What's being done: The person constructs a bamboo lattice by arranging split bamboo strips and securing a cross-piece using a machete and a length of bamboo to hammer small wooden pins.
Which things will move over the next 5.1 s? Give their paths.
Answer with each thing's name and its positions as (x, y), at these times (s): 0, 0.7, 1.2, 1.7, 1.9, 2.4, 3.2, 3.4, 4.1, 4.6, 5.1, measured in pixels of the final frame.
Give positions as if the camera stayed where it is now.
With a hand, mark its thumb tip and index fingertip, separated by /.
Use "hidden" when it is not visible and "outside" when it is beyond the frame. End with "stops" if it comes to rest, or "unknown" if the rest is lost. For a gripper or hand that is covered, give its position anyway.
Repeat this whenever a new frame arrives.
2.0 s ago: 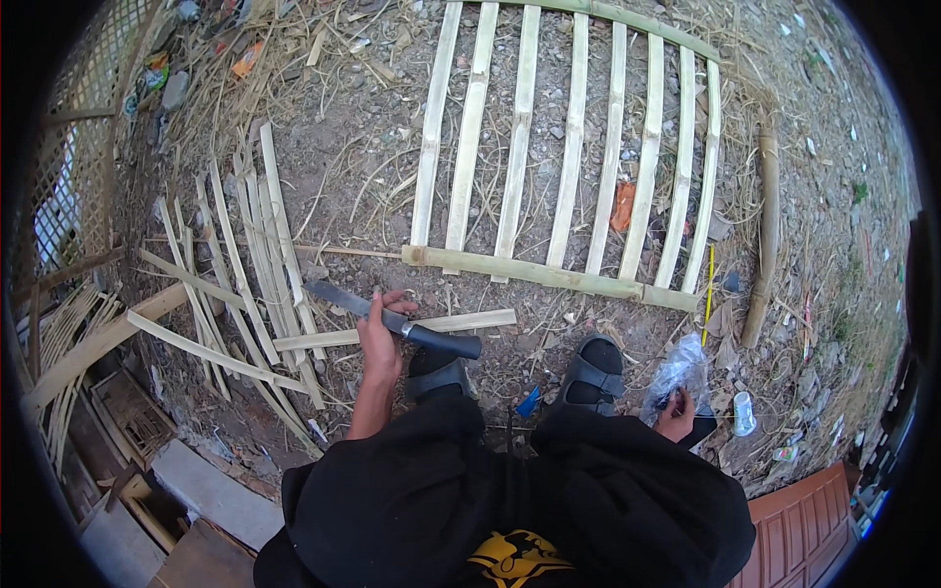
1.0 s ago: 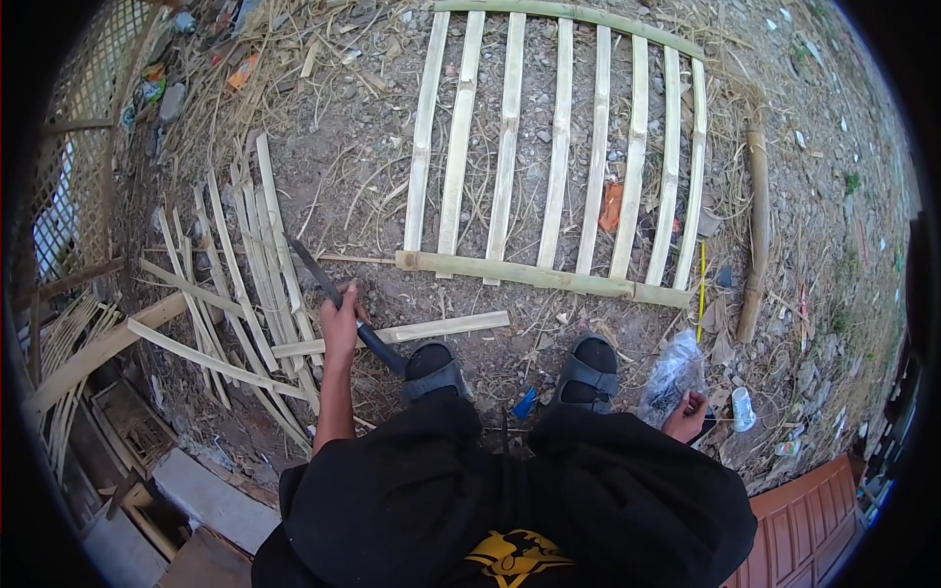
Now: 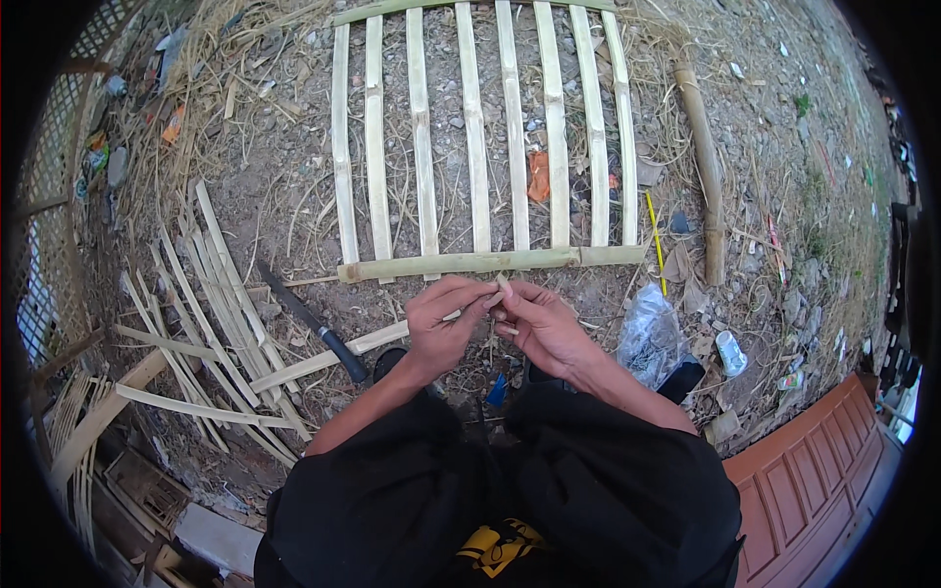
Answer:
thick bamboo pole: (707, 173) (713, 145) (712, 144) (684, 108) (639, 101) (516, 158) (458, 223) (450, 241) (448, 252) stops
small pin: (500, 287) (321, 273) (353, 266) stops
left hand: (491, 300)/(493, 283) (323, 278)/(320, 270) (352, 273)/(347, 267) stops
right hand: (508, 286)/(491, 291) (720, 210)/(740, 197) (715, 210)/(735, 202) (692, 206)/(719, 192) (652, 211)/(673, 196) (560, 260)/(574, 237) (514, 307)/(530, 277) (508, 324)/(524, 296) (506, 327)/(519, 298) stops

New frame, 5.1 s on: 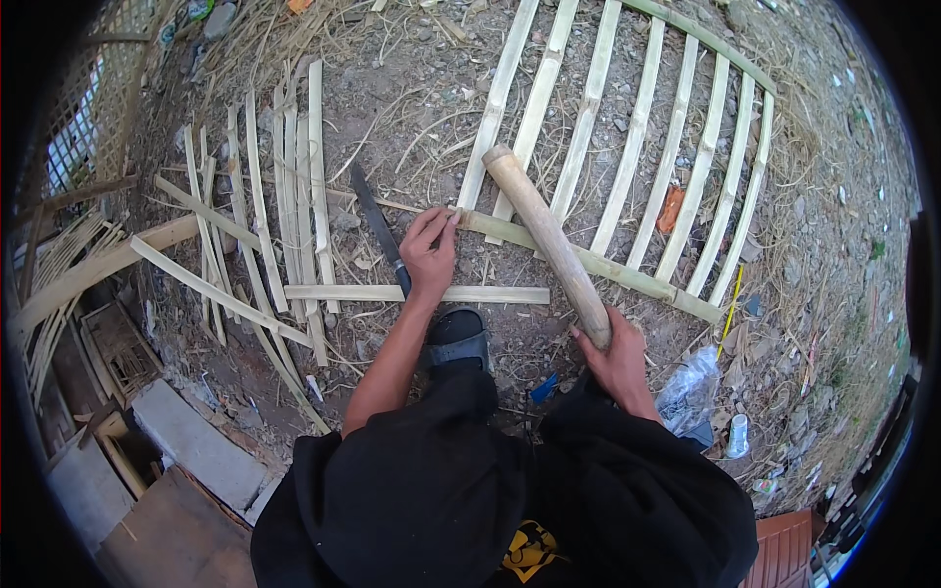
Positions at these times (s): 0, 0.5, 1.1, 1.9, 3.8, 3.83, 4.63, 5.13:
thick bamboo pole: (551, 241) (550, 240) (539, 241) (514, 268) stops
right hand: (580, 332)/(600, 314) (579, 332)/(599, 315) (576, 334)/(594, 312) (578, 347)/(592, 316) (570, 355)/(584, 325) (570, 355)/(584, 325) stops

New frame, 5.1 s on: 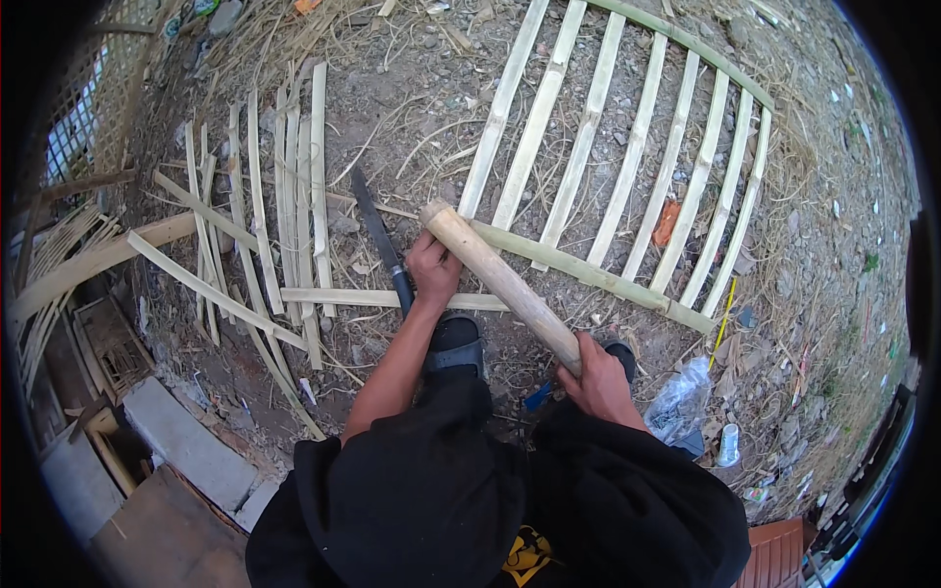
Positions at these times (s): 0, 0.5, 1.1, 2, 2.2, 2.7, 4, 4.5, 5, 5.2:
thick bamboo pole: (507, 284) (513, 264) (506, 287) (506, 287) (510, 284) (510, 290) (740, 327) (715, 283) (737, 315) (751, 350)
right hand: (563, 368)/(578, 342) (570, 359)/(587, 334) (573, 370)/(589, 340) (572, 372)/(586, 343) (571, 370)/(585, 343) (568, 373)/(582, 345) (698, 359)/(704, 362) (673, 348)/(683, 346) (691, 361)/(699, 361) (708, 375)/(715, 381)

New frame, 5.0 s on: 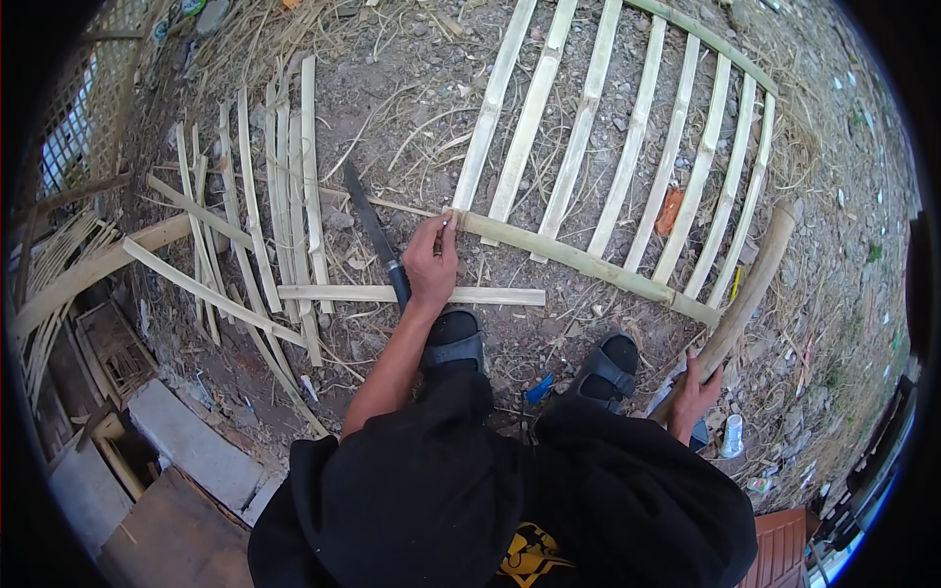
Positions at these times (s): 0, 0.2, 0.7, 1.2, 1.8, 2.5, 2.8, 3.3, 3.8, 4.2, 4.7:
machete with black handle: (376, 235) (376, 235) (376, 235) (367, 233) (377, 151) (379, 165) stops
thick bamboo pole: (743, 309) (756, 343) (766, 342) stops
pale split bamboo strip: (412, 294) (412, 294) (412, 294) (412, 293) (482, 305) (564, 301) (562, 293) (568, 283) stops
left hand: (452, 225)/(450, 216) (443, 224)/(441, 215) (383, 195)/(363, 185) (375, 217)/(348, 194) (385, 161)/(384, 126) (436, 238)/(427, 233) (436, 255)/(424, 248) (430, 240)/(424, 230) (441, 234)/(431, 221) (446, 239)/(428, 214) (435, 235)/(428, 215)
right hand: (695, 353)/(703, 353) (712, 367)/(719, 372) (731, 368)/(748, 365) (532, 320)/(529, 293) (618, 332)/(613, 335) (702, 338)/(697, 334) (700, 326)/(700, 321) (718, 319)/(704, 312) (711, 314)/(703, 311) stops

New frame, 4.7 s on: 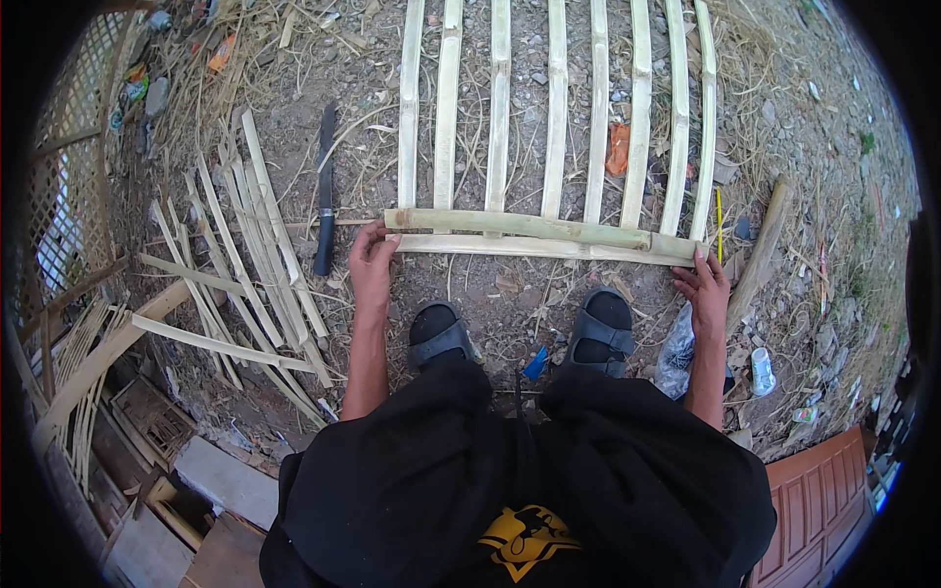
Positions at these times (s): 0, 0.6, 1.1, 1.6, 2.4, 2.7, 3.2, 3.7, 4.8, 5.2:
left hand: (397, 238)/(388, 221) (397, 227)/(391, 226) (403, 231)/(398, 228) (399, 227)/(399, 224) (418, 247)/(400, 221) (416, 245)/(400, 223) (409, 238)/(397, 219) (406, 238)/(395, 221) (388, 229)/(389, 214) (392, 215)/(397, 210)
right hand: (701, 251)/(695, 247) (640, 226)/(652, 215) (552, 196)/(575, 177) (549, 196)/(575, 178) stops

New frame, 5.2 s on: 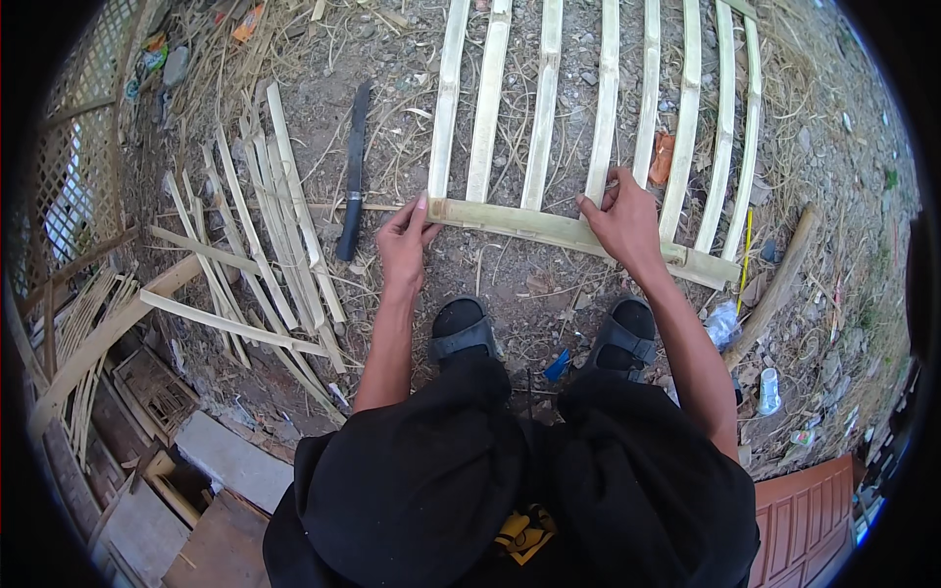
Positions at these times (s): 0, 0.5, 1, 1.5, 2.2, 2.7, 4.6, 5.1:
left hand: (422, 202)/(426, 197) (421, 201)/(424, 198) (416, 199)/(420, 196) (421, 198)/(421, 193) (417, 193)/(418, 190) (422, 197)/(420, 188) (445, 224)/(422, 193) (443, 223)/(426, 187)
right hand: (586, 201)/(607, 187) (602, 208)/(614, 189) (711, 299)/(736, 248) (718, 281)/(735, 240) (720, 277)/(733, 242) (721, 278)/(734, 243) (689, 367)/(689, 361) (705, 291)/(730, 240)

